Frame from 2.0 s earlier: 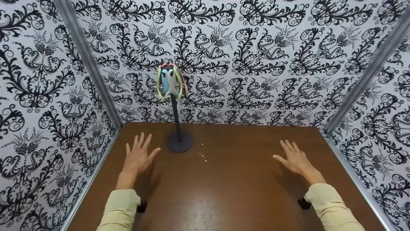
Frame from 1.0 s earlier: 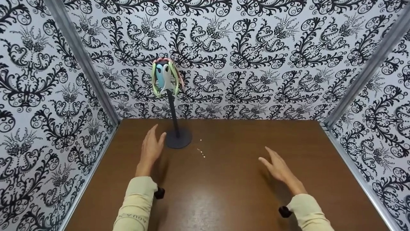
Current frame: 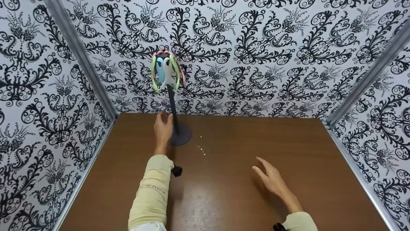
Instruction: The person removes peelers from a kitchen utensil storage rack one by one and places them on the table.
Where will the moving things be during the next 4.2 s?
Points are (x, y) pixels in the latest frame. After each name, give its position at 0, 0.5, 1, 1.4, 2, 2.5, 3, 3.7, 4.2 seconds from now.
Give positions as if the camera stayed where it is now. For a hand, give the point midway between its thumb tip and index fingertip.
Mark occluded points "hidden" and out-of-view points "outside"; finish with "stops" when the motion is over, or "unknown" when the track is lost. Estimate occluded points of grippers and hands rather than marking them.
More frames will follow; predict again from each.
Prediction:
dark gray utensil rack with hanging peelers: (172, 99) (172, 100) (173, 100) (176, 101) (178, 105) (179, 109) (179, 112) (180, 118) (181, 124)
pink Y-shaped peeler: (183, 73) (183, 74) (184, 74) (186, 75) (189, 79) (190, 82) (191, 85) (192, 91) (192, 95)
left hand: (168, 114) (175, 109) (177, 110) (180, 112) (183, 116) (183, 120) (185, 122) (186, 128) (187, 132)
right hand: (257, 164) (257, 169) (255, 171) (252, 170) (251, 164) (253, 162) (253, 158) (253, 148) (252, 143)

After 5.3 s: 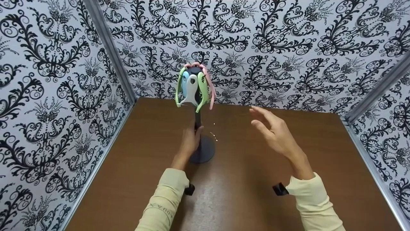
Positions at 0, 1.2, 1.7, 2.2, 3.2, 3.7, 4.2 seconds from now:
dark gray utensil rack with hanging peelers: (198, 117) (205, 132) (210, 137) (213, 142) (213, 145) stops
pink Y-shaped peeler: (212, 90) (223, 104) (229, 109) (233, 112) (230, 117) (236, 119) (241, 119)
left hand: (203, 127) (210, 141) (215, 146) (218, 151) (218, 155) stops
right hand: (254, 116) (234, 108) (234, 108) (233, 113) (230, 117) (234, 117) (238, 117)

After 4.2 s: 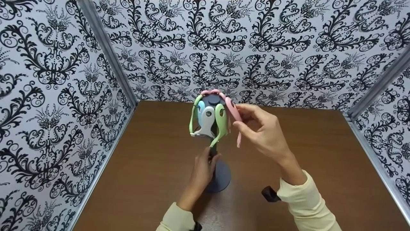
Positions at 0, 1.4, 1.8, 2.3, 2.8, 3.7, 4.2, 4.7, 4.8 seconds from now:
pink Y-shaped peeler: (238, 119) (263, 127) (266, 141) (262, 160) (256, 170) (246, 188) (243, 192) stops
right hand: (236, 118) (262, 126) (265, 141) (261, 158) (255, 168) (246, 182) (242, 186) stops

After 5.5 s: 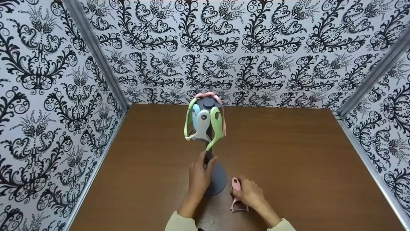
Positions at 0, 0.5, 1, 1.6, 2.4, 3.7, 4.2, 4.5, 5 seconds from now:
right hand: (237, 187) (239, 183) (243, 165) (241, 138) (237, 123) (229, 119) (224, 119) (222, 121) (225, 124)

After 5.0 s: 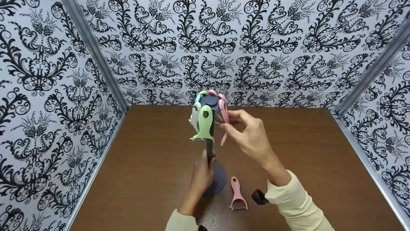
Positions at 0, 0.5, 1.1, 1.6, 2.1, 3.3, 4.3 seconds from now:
pink Y-shaped peeler: (227, 119) (228, 120) (231, 122) (234, 121) (236, 121) (239, 120) (263, 127)
right hand: (223, 123) (224, 124) (227, 125) (231, 124) (233, 124) (235, 122) (259, 127)

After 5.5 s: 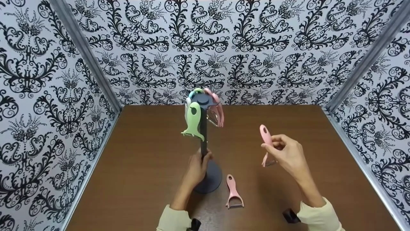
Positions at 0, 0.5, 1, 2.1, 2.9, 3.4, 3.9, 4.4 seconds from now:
pink Y-shaped peeler: (269, 144) (266, 156) (263, 170) (258, 184) (255, 188) stops
right hand: (267, 145) (265, 156) (261, 171) (256, 184) (253, 188) stops

